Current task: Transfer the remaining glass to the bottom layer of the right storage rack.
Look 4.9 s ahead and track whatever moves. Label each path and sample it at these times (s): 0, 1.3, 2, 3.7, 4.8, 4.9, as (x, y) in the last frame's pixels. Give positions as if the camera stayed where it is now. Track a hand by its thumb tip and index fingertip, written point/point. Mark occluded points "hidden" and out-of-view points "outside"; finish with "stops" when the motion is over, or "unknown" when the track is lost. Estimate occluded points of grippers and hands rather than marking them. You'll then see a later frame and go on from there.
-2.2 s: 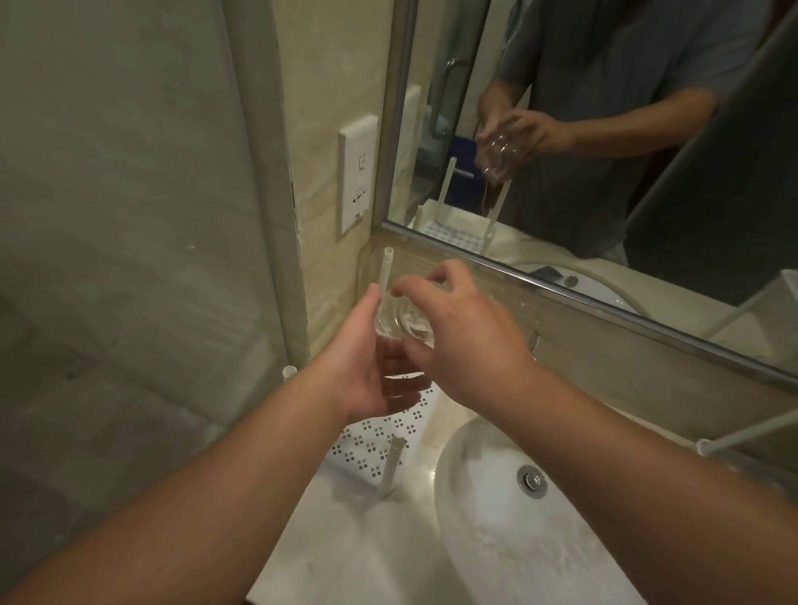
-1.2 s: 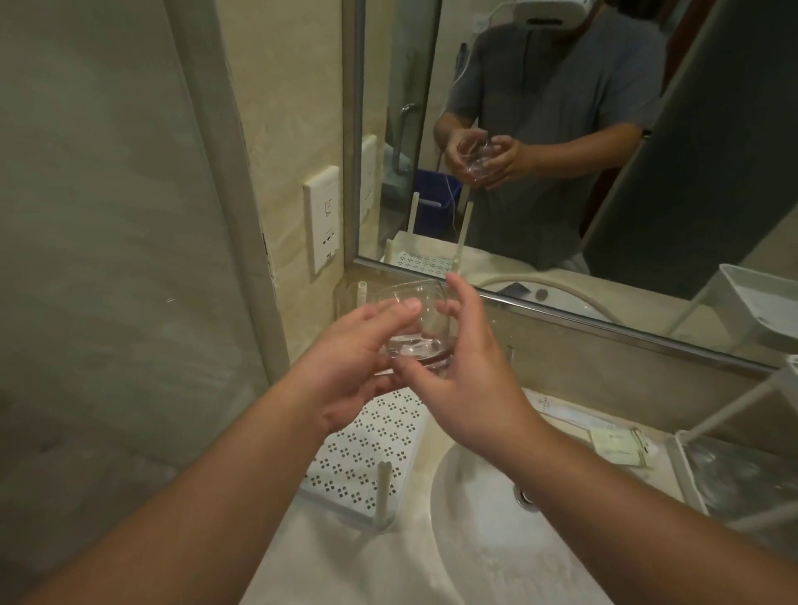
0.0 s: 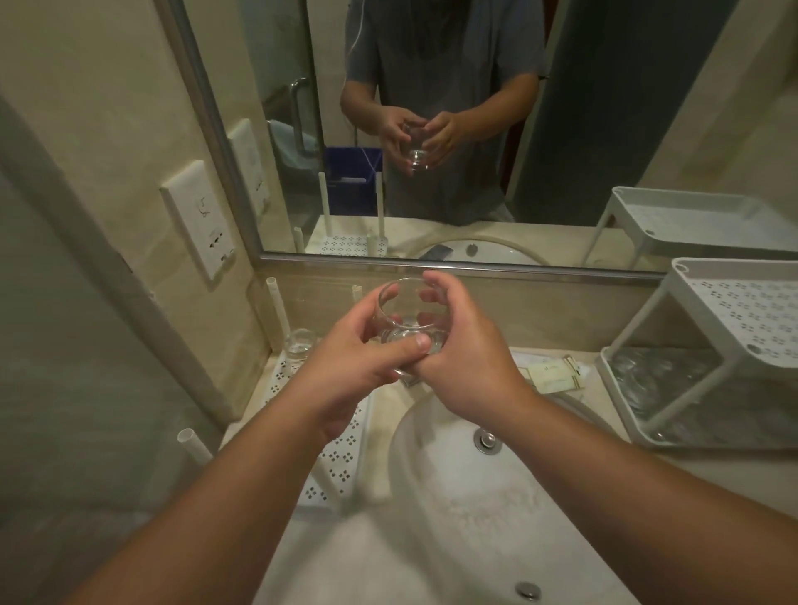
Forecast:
clear drinking glass: (413, 319) outside outside outside outside outside
left hand: (433, 347)/(409, 287) outside outside outside/(785, 407) (712, 451)/(723, 433) (671, 449)/(676, 430)
right hand: (391, 355)/(419, 270) outside outside (783, 425)/(794, 392) (723, 466)/(727, 429) (695, 461)/(696, 426)

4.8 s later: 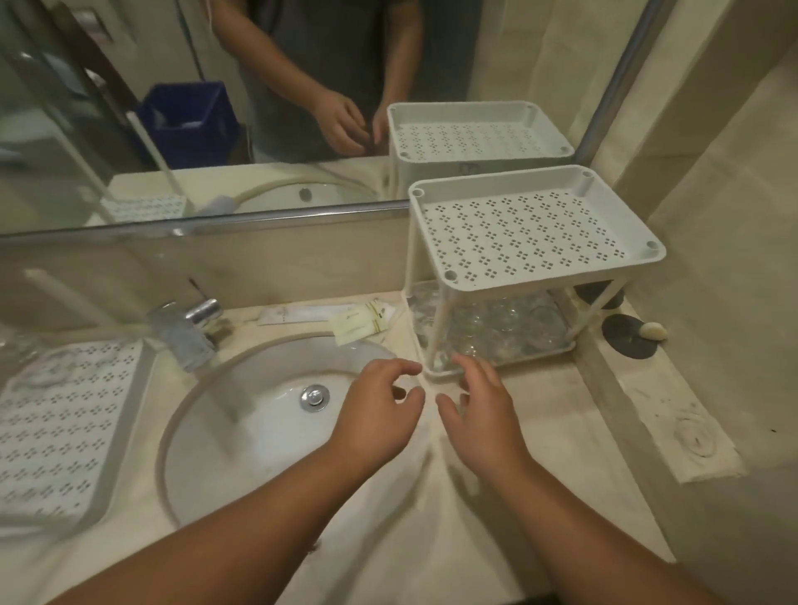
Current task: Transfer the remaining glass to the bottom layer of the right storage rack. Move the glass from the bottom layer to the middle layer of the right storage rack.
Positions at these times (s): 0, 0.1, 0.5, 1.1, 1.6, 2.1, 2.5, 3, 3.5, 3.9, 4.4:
clear drinking glass: (17, 354) (17, 354) (17, 354) outside outside (10, 359) outside outside outside outside outside
left hand: (418, 385)/(424, 366) (378, 392)/(382, 372) (208, 401)/(209, 372) outside outside outside outside outside outside outside outside
right hand: (440, 395)/(448, 357) (410, 397)/(414, 361) (268, 390)/(253, 354) (7, 386)/outside outside (3, 362)/outside outside outside outside outside outside

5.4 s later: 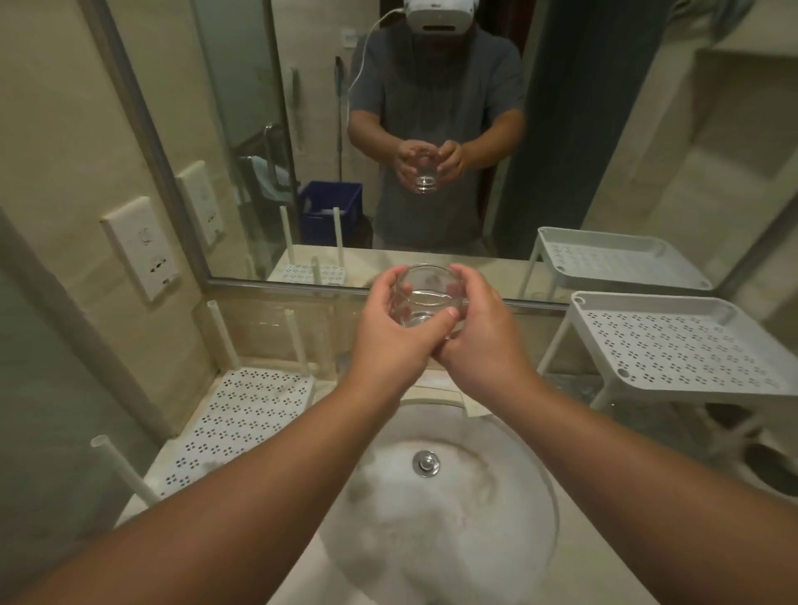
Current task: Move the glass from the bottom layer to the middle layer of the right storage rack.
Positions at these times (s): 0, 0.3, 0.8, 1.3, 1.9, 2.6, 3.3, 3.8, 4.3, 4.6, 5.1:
clear drinking glass: (428, 299) (524, 288) (609, 295) (605, 299) (620, 309) (665, 325) stops
left hand: (453, 311)/(411, 263) (563, 295)/(518, 254) (655, 297)/(609, 260) (630, 299)/(602, 279) (637, 310)/(615, 287) (660, 339)/(651, 295) (589, 431)/(587, 396) (576, 453)/(567, 422) (568, 422)/(544, 385) (580, 426)/(556, 386) (574, 423)/(559, 385)
right hand: (417, 337)/(448, 264) (520, 319)/(550, 255) (617, 315)/(644, 262) (615, 310)/(637, 271) (626, 319)/(648, 279) (671, 341)/(706, 296) (689, 440)/(724, 393) (647, 498)/(650, 460) (601, 424)/(594, 409) (583, 420)/(582, 410) (583, 432)/(584, 431)

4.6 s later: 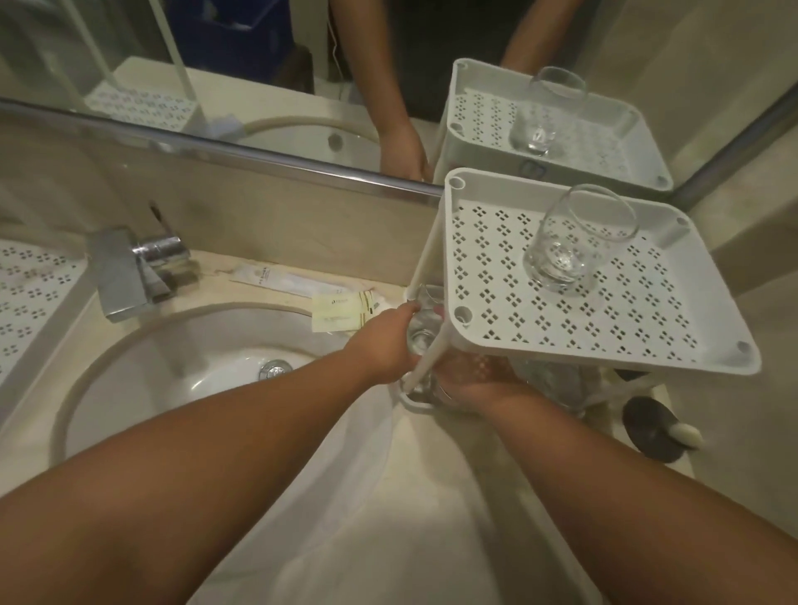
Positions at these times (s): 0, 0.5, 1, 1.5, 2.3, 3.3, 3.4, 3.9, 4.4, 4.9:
clear drinking glass: (424, 332) (427, 331) (426, 316) (408, 318) (391, 378) (483, 277) (512, 260) (520, 244) (522, 251) (518, 252)
left hand: (434, 362)/(424, 306) (431, 356)/(431, 303) (439, 349)/(424, 289) (431, 341)/(413, 292) (418, 356)/(380, 327) (534, 330)/(489, 196) (569, 306)/(521, 173) (564, 269)/(521, 171) (560, 274)/(522, 178) (486, 280)/(443, 197)
right hand: (434, 357)/(444, 340) (436, 369)/(444, 365) (444, 362)/(455, 363) (434, 337)/(428, 331) (412, 372)/(422, 340) (497, 334)/(531, 289) (532, 306)/(576, 254) (543, 277)/(578, 222) (539, 287)/(575, 232) (571, 373)/(583, 331)

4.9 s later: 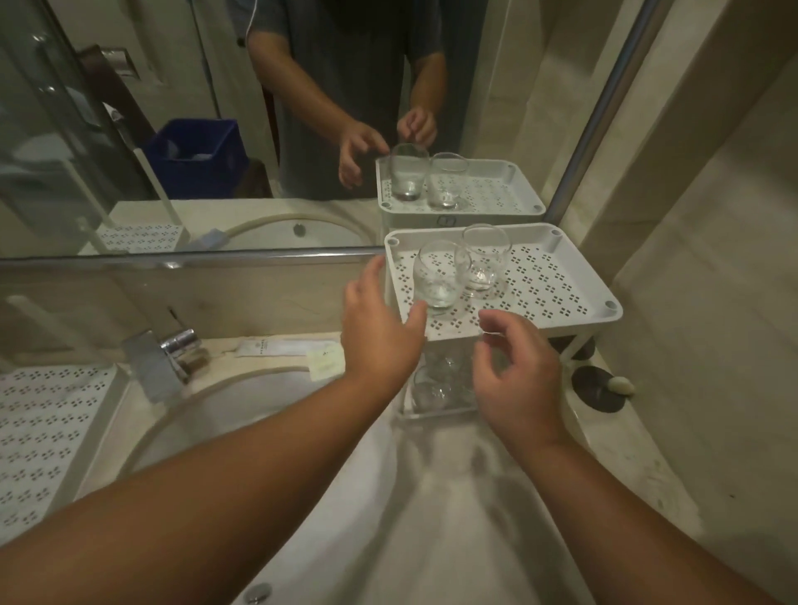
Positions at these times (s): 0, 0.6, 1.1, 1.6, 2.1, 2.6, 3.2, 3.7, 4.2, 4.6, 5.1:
clear drinking glass: hidden (477, 386) (477, 386) (469, 386) (470, 385) (518, 376) (570, 283) (531, 263) stops
left hand: (420, 298)/(380, 253) (433, 428)/(418, 391) (467, 409)/(451, 372) (454, 405)/(439, 370) (458, 410)/(444, 370) (521, 411)/(495, 360) (561, 342)/(539, 276) (546, 312)/(521, 272) (532, 304)/(514, 267) (518, 306)/(521, 269) (470, 413)/(478, 384)
right hand: (485, 342)/(482, 312) (481, 419)/(476, 390) (478, 403)/(466, 359) (462, 395)/(453, 348) (469, 401)/(468, 361) (499, 391)/(514, 342) (548, 294)/(569, 240) (511, 269)/(525, 218) (508, 265)/(528, 219) (539, 283)/(555, 248) (509, 391)/(505, 369)

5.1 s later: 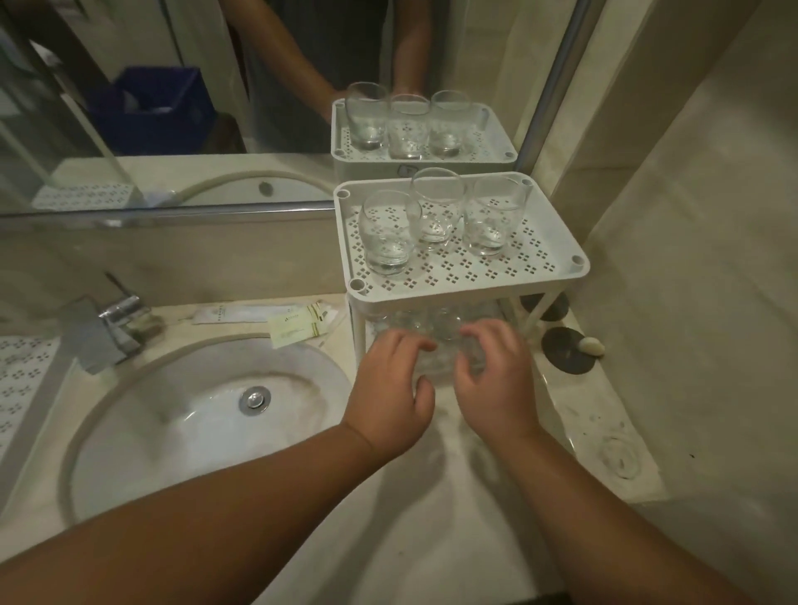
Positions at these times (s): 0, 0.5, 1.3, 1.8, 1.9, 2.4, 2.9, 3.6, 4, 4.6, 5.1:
clear drinking glass: hidden hidden (401, 328) (414, 329) (418, 333) (449, 351) (502, 320) (541, 223) (534, 221) (523, 217) (528, 227)
left hand: (421, 377)/(431, 347) (402, 370)/(390, 327) (407, 361)/(387, 327) (408, 363)/(388, 324) (412, 362)/(393, 320) (432, 374)/(438, 320) (466, 330)/(483, 285) (519, 215)/(519, 217) (515, 210)/(519, 212) (503, 208)/(508, 210) (494, 263)/(507, 237)
right hand: (465, 354)/(460, 331) (423, 336)/(402, 301) (399, 321)/(390, 308) (422, 339)/(407, 305) (428, 347)/(409, 310) (443, 374)/(445, 328) (479, 336)/(506, 275) (519, 240)/(540, 171) (512, 232)/(531, 170) (502, 228)/(526, 170) (493, 275)/(536, 198)

